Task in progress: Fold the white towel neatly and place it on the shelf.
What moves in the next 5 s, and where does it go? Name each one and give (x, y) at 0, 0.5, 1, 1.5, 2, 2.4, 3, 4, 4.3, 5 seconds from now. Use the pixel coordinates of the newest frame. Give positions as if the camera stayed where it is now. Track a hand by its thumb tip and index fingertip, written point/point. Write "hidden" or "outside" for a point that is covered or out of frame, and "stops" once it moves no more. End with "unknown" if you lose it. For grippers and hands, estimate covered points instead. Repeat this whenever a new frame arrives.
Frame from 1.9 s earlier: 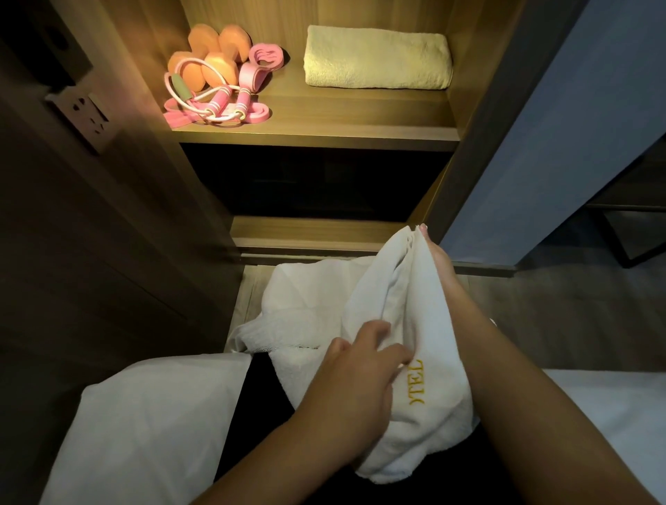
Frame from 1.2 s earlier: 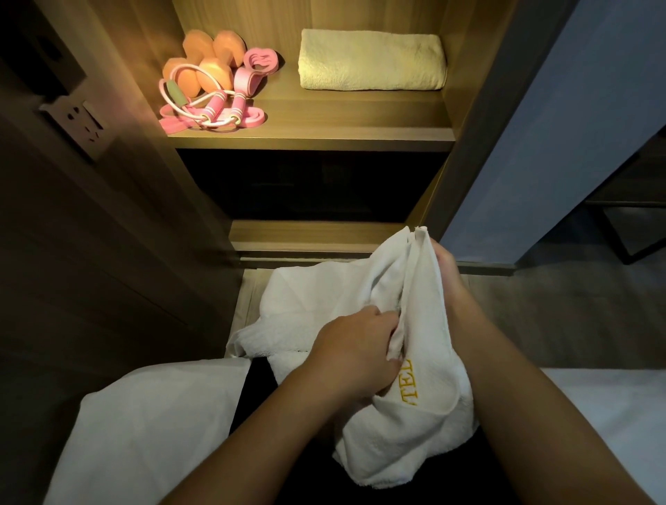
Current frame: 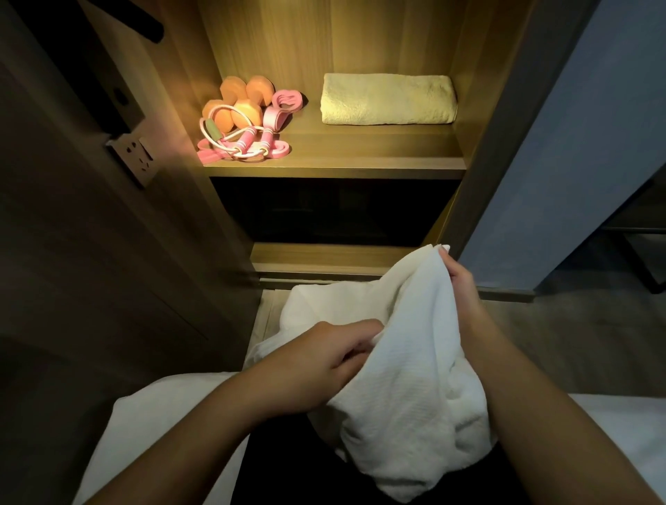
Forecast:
white hotel towel: (398, 370) (397, 196) (406, 118) (380, 178) (362, 323) (371, 340) (365, 338) (362, 351) stops
left hand: (379, 352)/(382, 358) (315, 106)/(300, 120) (284, 96)/(263, 90) (232, 151)/(228, 111) (294, 325)/(279, 326) (316, 368)/(315, 361) (308, 379)/(314, 377) (374, 432)/(368, 418) (434, 423)/(428, 428) (453, 415)/(445, 413)
right hand: (437, 251)/(413, 261) outside/(499, 26) outside (541, 4)/(512, 19) (453, 315)/(451, 302) (441, 373)/(435, 359) (444, 379)/(443, 363) (461, 420)/(469, 413) (457, 423)/(468, 409) (453, 417)/(456, 400)

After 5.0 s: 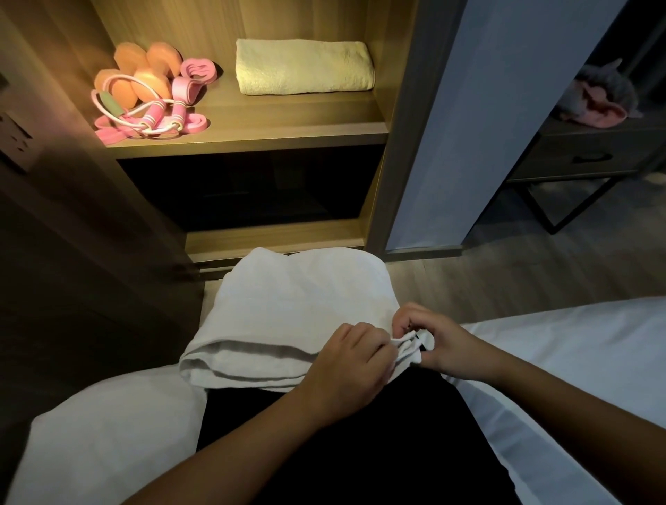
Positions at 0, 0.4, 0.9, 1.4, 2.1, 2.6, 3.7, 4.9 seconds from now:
white hotel towel: (300, 312) (297, 312) (306, 298) (305, 305) (312, 210) (343, 40) outside outside
left hand: (391, 351)/(384, 351) (394, 358)/(386, 347) (299, 362)/(303, 339) (209, 358)/(208, 339) (192, 196)/(183, 184) outside outside outside
right hand: (393, 354)/(394, 339) (395, 344)/(392, 334) (401, 327)/(399, 318) (400, 337)/(398, 327) (413, 170)/(421, 158) outside outside outside

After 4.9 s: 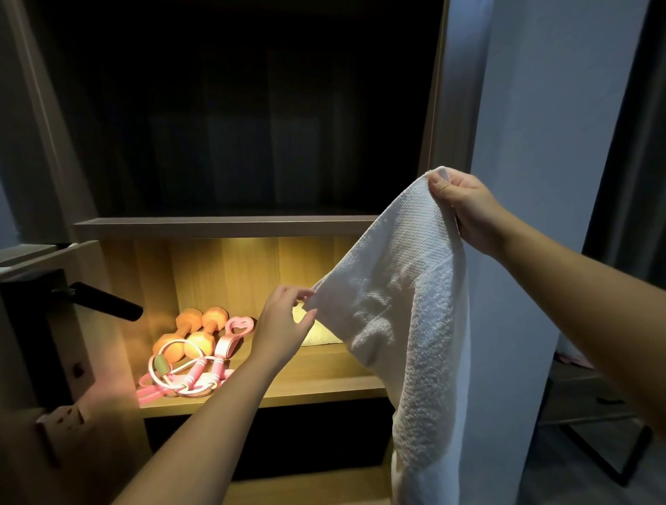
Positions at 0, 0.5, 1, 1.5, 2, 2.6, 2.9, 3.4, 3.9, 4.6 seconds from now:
white hotel towel: (411, 328) (412, 331) (368, 353) (320, 347) (327, 331) (322, 337) (320, 344) (310, 330) (317, 322) outside
left hand: (316, 307)/(315, 293) (321, 324)/(314, 328) (273, 264)/(281, 237) (246, 233)/(242, 232) (222, 212)/(220, 213) (232, 260)/(217, 254) (234, 244)/(225, 244) (204, 189)/(215, 204) (210, 177)/(213, 195) (118, 474)/(174, 468)
right hand: (424, 178)/(416, 192) (437, 184)/(430, 196) (445, 237)/(449, 233) (398, 243)/(407, 237) (393, 207)/(398, 207) (384, 228)/(388, 227) (389, 219)/(390, 219) (394, 185)/(390, 203) (399, 177)/(397, 195) (532, 430)/(515, 445)

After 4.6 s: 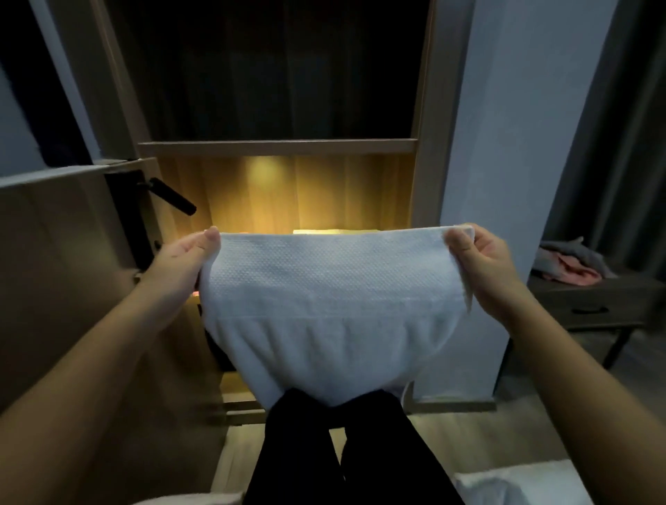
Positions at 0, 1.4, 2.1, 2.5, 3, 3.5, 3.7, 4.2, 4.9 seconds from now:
white hotel towel: (338, 312) (345, 448) (352, 486) (344, 431) (346, 468) (328, 472) (333, 475) (343, 468) (344, 447)
left hand: (218, 227)/(241, 242) (277, 395)/(271, 409) (276, 431)/(266, 449) (261, 365)/(262, 361) (276, 399)/(270, 419) (265, 403)/(262, 425) (282, 376)/(274, 394) (288, 380)/(281, 397) (318, 367)/(309, 379)
right hand: (445, 225)/(439, 243) (395, 383)/(402, 394) (405, 416)/(413, 430) (407, 349)/(403, 347) (389, 385)/(398, 386) (323, 374)/(331, 382) (348, 366)/(358, 373) (377, 379)/(387, 402) (374, 376)/(374, 381)

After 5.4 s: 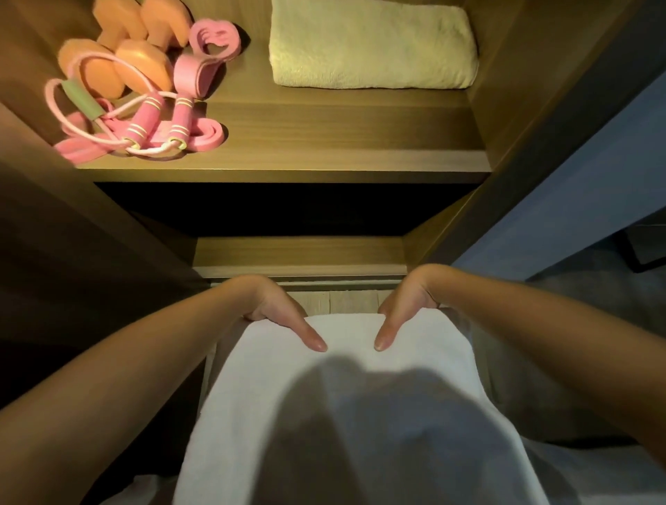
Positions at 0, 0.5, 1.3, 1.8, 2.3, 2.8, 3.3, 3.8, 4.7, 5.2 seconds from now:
white hotel towel: (354, 411) (368, 475) (386, 282) (373, 330) (372, 303) (372, 253) (382, 329) (383, 434) outside (374, 475)
left hand: (321, 356)/(310, 355) (273, 378)/(283, 347) (262, 122)/(215, 73) (245, 193)/(196, 145) (182, 235)/(174, 194) (128, 267)/(134, 234) (138, 327)/(127, 292) (129, 379)/(152, 327) outside/(128, 416) (246, 352)/(238, 355)

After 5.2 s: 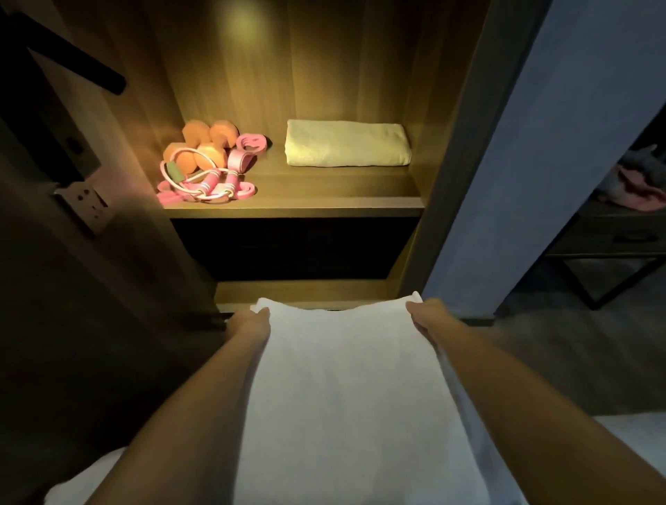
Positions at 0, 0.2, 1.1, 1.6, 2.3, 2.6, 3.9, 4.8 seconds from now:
white hotel towel: (354, 406) (349, 406) (336, 404) (336, 401) (329, 406) (335, 407) (343, 399) (345, 401)
left hand: (265, 309)/(258, 318) (254, 314)/(243, 320) (253, 312)/(251, 325) (248, 386)/(243, 396) (228, 433)/(230, 433) (221, 440)/(214, 443) (331, 361)/(322, 335) (330, 361)/(324, 336)
right hand: (406, 304)/(416, 314) (407, 302)/(415, 299) (353, 321)/(362, 309) (297, 351)/(291, 329) (304, 347)/(295, 329) (305, 347)/(296, 329) (448, 408)/(436, 420) (463, 412)/(446, 422)

